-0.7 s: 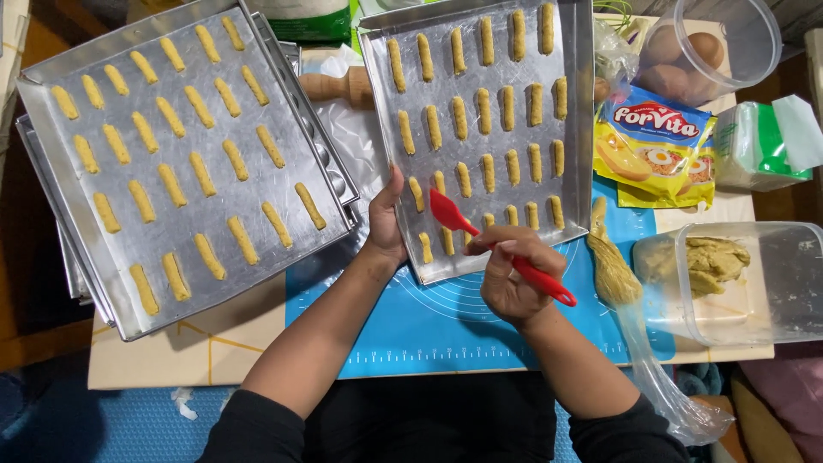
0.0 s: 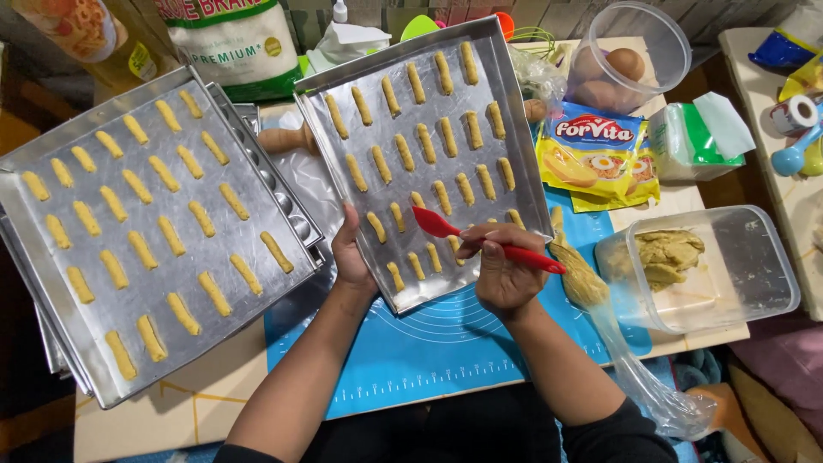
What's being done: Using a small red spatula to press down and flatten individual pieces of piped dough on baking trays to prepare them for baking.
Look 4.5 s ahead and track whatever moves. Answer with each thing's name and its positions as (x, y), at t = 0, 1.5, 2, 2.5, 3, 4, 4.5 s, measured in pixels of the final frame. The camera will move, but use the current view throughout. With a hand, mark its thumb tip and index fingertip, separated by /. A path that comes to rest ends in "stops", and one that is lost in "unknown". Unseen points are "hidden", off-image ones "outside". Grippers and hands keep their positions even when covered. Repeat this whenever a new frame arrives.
red silicone spatula: (489, 242) (489, 253) (480, 231) (530, 234) (540, 231) (557, 221) (615, 207)
metal baking tray with piped dough: (424, 161) (426, 165) (427, 165) (420, 162) (421, 162) (422, 163) (435, 177)
right hand: (492, 243)/(489, 239) (506, 276)/(480, 245) (495, 267)/(473, 232) (549, 252)/(519, 230) (566, 251)/(527, 225) (579, 234)/(543, 216) (651, 163)/(621, 173)

